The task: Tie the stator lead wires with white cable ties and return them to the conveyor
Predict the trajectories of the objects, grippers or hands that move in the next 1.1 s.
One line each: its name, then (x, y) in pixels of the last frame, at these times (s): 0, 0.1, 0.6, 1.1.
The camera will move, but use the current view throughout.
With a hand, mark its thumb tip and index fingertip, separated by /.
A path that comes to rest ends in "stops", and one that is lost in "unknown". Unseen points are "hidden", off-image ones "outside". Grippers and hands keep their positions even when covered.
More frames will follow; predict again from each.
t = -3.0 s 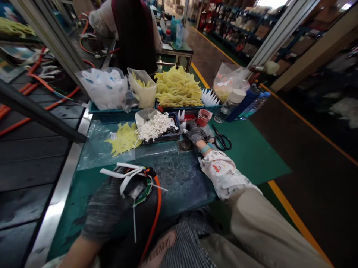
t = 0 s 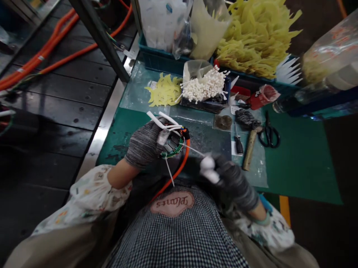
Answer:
stator with white leads and orange cable: (170, 143) (170, 144) (170, 151) (173, 149)
small white glue bottle: (208, 163) (187, 176) (180, 166) (190, 163)
left hand: (165, 130)/(171, 122) (164, 132)/(170, 122) (161, 152)/(166, 130) (167, 147)/(171, 129)
right hand: (202, 168)/(201, 156) (184, 182)/(180, 169) (171, 168)/(171, 159) (182, 164)/(178, 158)

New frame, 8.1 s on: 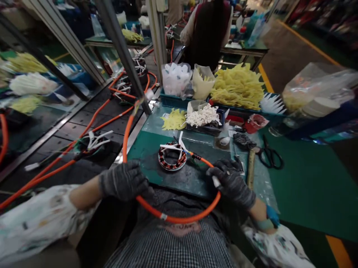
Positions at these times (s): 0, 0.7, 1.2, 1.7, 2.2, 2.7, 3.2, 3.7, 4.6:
stator with white leads and orange cable: (172, 156) (172, 163) (170, 162) (169, 162) (168, 160) (167, 162) (172, 159) (175, 159) (165, 158)
left hand: (147, 186)/(143, 185) (164, 165)/(169, 166) (162, 168)/(168, 167) (179, 164)/(184, 146) (181, 152)/(185, 146) (182, 150)/(183, 144) unknown
right hand: (216, 173)/(208, 173) (174, 163)/(174, 164) (184, 169)/(178, 168) (183, 158)/(185, 150) (183, 147)/(186, 155) (192, 176)/(196, 161) (187, 182)/(186, 166) (197, 172)/(188, 170) (188, 151)/(181, 148)

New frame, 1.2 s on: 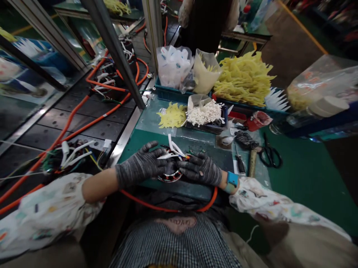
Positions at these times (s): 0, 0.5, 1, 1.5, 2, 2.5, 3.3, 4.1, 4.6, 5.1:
stator with white leads and orange cable: (170, 167) (169, 167) (167, 165) (167, 166) (176, 170) (178, 169) (166, 166) stops
yellow insulation piece: hidden hidden hidden hidden hidden hidden hidden (171, 149) (177, 173) hidden
left hand: (161, 172)/(167, 171) (180, 168)/(184, 147) (182, 155)/(186, 147) (182, 153)/(183, 146) unknown
right hand: (185, 172)/(178, 173) (183, 160)/(185, 151) (184, 149)/(187, 157) (195, 182)/(199, 167) (192, 193)/(190, 176) (202, 182)/(192, 179) (191, 157)/(183, 153) (197, 158)/(190, 155) (197, 162)/(189, 159) (162, 174)/(158, 167)

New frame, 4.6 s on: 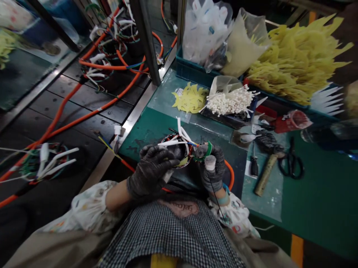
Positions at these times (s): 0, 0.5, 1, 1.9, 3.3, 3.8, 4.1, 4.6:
stator with white leads and orange cable: (176, 152) (175, 151) (176, 149) (174, 150) (175, 151) (174, 157) (174, 163) (181, 167)
left hand: (169, 167)/(178, 164) (154, 160)/(159, 159) (164, 133)/(174, 124) (167, 147)/(179, 151) (157, 168)/(167, 168) (172, 171)/(186, 139) (170, 179)/(180, 145) (176, 172)/(187, 148)
right hand: (210, 155)/(200, 150) (168, 159)/(165, 151) (167, 157)/(172, 149) (160, 160)/(165, 152) (168, 157)/(168, 150) (170, 170)/(165, 164) (166, 181)/(163, 170) (189, 172)/(183, 161)

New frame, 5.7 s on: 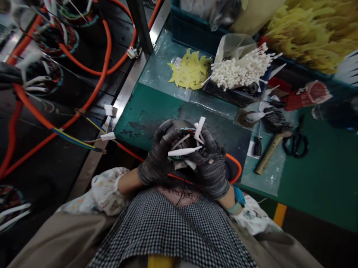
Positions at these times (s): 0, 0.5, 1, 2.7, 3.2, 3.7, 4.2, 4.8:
stator with white leads and orange cable: (184, 147) (195, 146) (192, 134) (181, 127) stops
white cable tie: hidden hidden hidden hidden (210, 148) (192, 152) (182, 126) (189, 142)
left hand: (187, 162)/(183, 129) (192, 154)/(197, 128) (190, 148)/(193, 120) (177, 145)/(183, 139) (184, 143)/(183, 142) (186, 144)/(183, 142) (186, 145)/(189, 141) (187, 142)/(186, 141)
right hand: (185, 155)/(187, 140) (198, 152)/(195, 147) (197, 144)/(192, 137) (234, 86)/(235, 87) (255, 134)/(249, 137) (204, 167)/(193, 167) (183, 130)/(181, 129) (189, 137)/(184, 135)

